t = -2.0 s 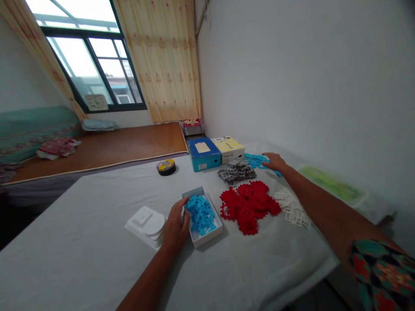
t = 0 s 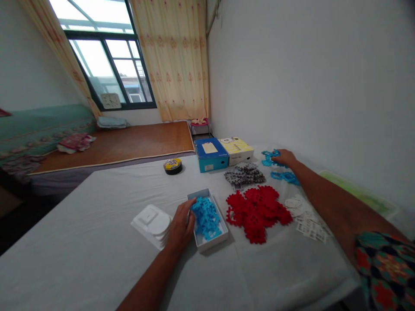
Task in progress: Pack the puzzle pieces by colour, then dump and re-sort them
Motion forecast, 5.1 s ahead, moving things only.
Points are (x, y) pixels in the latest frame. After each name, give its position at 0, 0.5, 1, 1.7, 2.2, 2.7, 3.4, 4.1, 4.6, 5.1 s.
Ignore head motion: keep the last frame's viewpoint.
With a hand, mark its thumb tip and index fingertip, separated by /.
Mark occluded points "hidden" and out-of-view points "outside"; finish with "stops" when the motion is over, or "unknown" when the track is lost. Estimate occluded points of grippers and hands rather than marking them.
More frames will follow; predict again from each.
bunch of blue puzzle pieces: (270, 157) (211, 192) (208, 215) hidden hidden hidden hidden hidden hidden hidden
bunch of blue puzzle pieces: (285, 177) (285, 177) (285, 177) (285, 177) (279, 175) (268, 167) (283, 180) (288, 188) (265, 179) (209, 210)
left hand: (191, 214)/(195, 201) (190, 213)/(185, 195) (195, 213)/(198, 200) (194, 213)/(198, 202) (195, 214)/(200, 203) (192, 213)/(198, 204) (193, 213)/(199, 204) (195, 214)/(201, 206) (196, 214)/(202, 204) (194, 214)/(197, 200)
right hand: (271, 159)/(272, 157) (210, 195)/(208, 189) (201, 210)/(203, 195) (230, 201)/(221, 195) (275, 179)/(285, 171) (258, 169)/(262, 157) (273, 179)/(274, 171) (278, 188)/(279, 179) (254, 180)/(251, 168) (198, 203)/(197, 195)

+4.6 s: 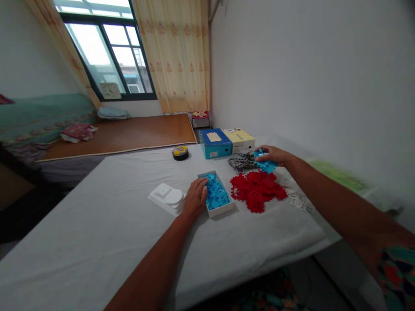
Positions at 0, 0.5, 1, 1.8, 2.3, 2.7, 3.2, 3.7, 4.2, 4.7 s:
bunch of blue puzzle pieces: (264, 162) (216, 186) (217, 191) hidden hidden hidden hidden hidden hidden hidden
left hand: (205, 189)/(209, 181) (203, 188)/(204, 178) (203, 188)/(206, 181) (200, 187)/(205, 183) (209, 195)/(216, 193) (208, 193)/(214, 189) (207, 191)/(213, 189) (191, 184)/(199, 180) (174, 177)/(180, 174) (153, 182)/(155, 177)
right hand: (254, 162)/(252, 153) (207, 179)/(205, 174) (218, 174)/(216, 167) (216, 195)/(212, 178) (217, 178)/(214, 173) (212, 176)/(211, 172) (229, 204)/(224, 196) (222, 191)/(220, 189) (212, 179)/(209, 179) (201, 191)/(199, 187)

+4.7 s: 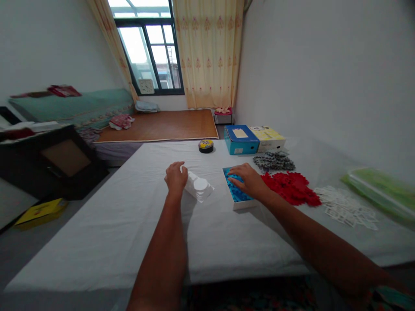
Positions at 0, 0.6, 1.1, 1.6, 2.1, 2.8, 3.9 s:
white moulded plastic cover: (197, 186) (194, 193) (248, 180) (237, 182) (236, 182) (238, 182) (240, 180)
left hand: (184, 167)/(186, 163) (168, 166)/(169, 159) (200, 171)/(206, 167) (209, 176)/(215, 174) (217, 183)/(222, 180) (226, 189)/(227, 183) (228, 187)/(227, 177)
right hand: (228, 182)/(226, 178) (197, 200)/(196, 185) (253, 180)/(253, 174) (237, 184)/(240, 175) (234, 185)/(238, 175) (237, 183)/(240, 175) (254, 195)/(253, 202)

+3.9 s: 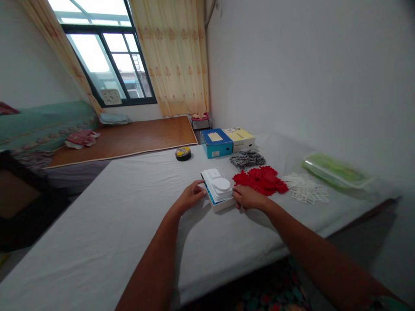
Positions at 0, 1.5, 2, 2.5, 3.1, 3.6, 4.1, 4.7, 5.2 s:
white cardboard box: (219, 193) (273, 143) (281, 147) (287, 150) stops
white moulded plastic cover: (217, 184) (273, 136) (282, 140) (288, 144) stops
round black tin: (184, 156) (184, 156) (184, 156) (184, 156) (184, 156) (182, 158) (182, 166) (208, 187) (204, 186)
round yellow tin lid: (183, 152) (183, 152) (183, 152) (183, 152) (183, 152) (181, 153) (181, 161) (212, 179) (226, 206)
left hand: (207, 193)/(206, 183) (195, 181)/(191, 180) (194, 182)/(189, 181) (200, 183)/(197, 182) (195, 185)/(198, 180) (181, 182)/(182, 175) (182, 182)/(178, 172) (213, 198)/(203, 174) (207, 194)/(195, 175)
right hand: (233, 196)/(233, 202) (295, 147)/(293, 152) unknown

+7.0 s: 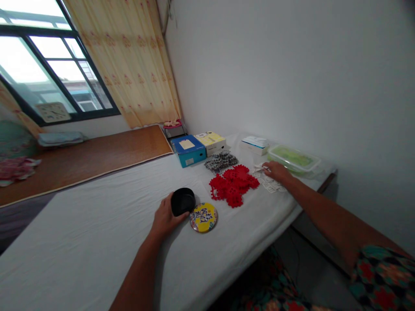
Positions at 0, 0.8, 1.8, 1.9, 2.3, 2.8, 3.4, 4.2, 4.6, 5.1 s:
bunch of white puzzle pieces: (263, 168) (246, 158) (185, 201) stops
bunch of white puzzle pieces: hidden hidden (269, 178) (269, 178) (269, 178) (263, 171) (264, 172) (263, 167) (265, 160) (193, 183)
right hand: (265, 170)/(263, 168) (243, 161)/(242, 160) (206, 186)/(199, 182) (224, 178)/(220, 174) (273, 189)/(274, 172) (258, 176)/(258, 166) (260, 176)/(261, 169) (265, 168)/(263, 164) (265, 161)/(263, 156) (196, 183)/(189, 179)

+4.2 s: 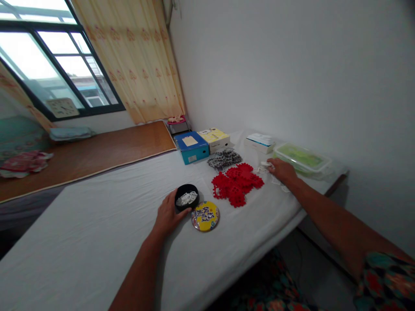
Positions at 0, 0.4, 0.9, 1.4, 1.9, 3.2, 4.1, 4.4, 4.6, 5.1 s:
bunch of white puzzle pieces: (268, 166) (270, 159) (194, 181) (186, 196) stops
bunch of white puzzle pieces: hidden (279, 182) (279, 182) (279, 182) (279, 182) (273, 175) (273, 176) (274, 176) (274, 176) (276, 172)
right hand: (269, 167)/(267, 162) (270, 160)/(268, 154) (197, 181)/(191, 177) (173, 192)/(177, 190) (202, 184)/(201, 187) (269, 176)/(263, 172) (269, 176)/(270, 174) (270, 176)/(273, 175) (271, 176)/(272, 175) (272, 172)/(273, 171)

